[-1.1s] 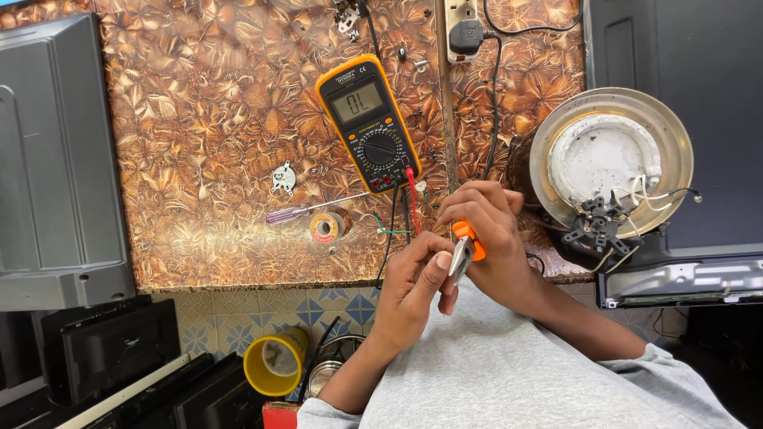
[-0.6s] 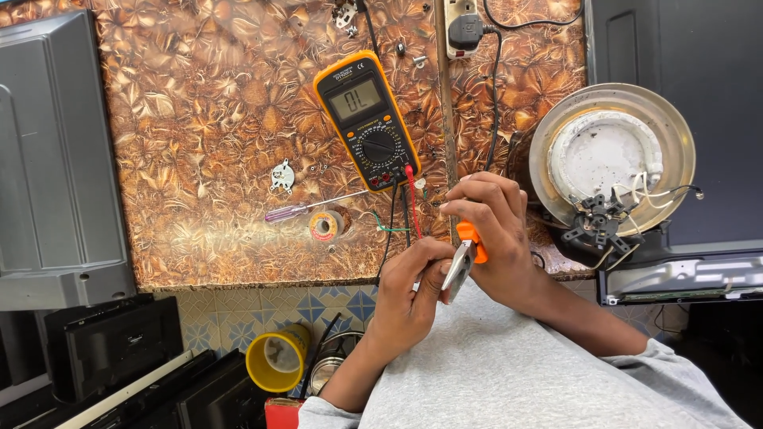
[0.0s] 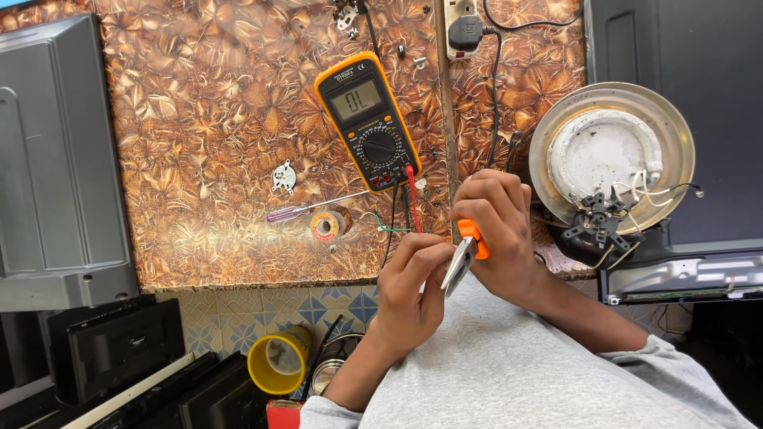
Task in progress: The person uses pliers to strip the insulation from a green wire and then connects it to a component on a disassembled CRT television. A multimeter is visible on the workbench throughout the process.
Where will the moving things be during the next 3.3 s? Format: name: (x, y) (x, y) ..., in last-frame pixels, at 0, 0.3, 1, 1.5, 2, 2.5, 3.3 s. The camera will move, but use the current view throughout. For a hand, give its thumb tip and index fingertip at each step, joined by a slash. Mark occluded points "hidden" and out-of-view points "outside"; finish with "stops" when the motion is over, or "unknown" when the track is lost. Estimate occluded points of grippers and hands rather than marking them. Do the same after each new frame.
orange and grey needle-nose pliers: (469, 245) (468, 246) (485, 289) (483, 291) (478, 273) (471, 286) (510, 282)
left hand: (438, 261)/(454, 250) (441, 262)/(459, 256) (449, 303)/(455, 306) (443, 303)/(451, 321) (442, 294)/(442, 307) (440, 291)/(432, 314) (442, 300)/(436, 313)
right hand: (455, 211)/(455, 217) (449, 214)/(451, 210) (460, 303)/(473, 282) (458, 304)/(477, 301) (450, 284)/(495, 281) (454, 285)/(481, 286) (507, 262)/(490, 286)

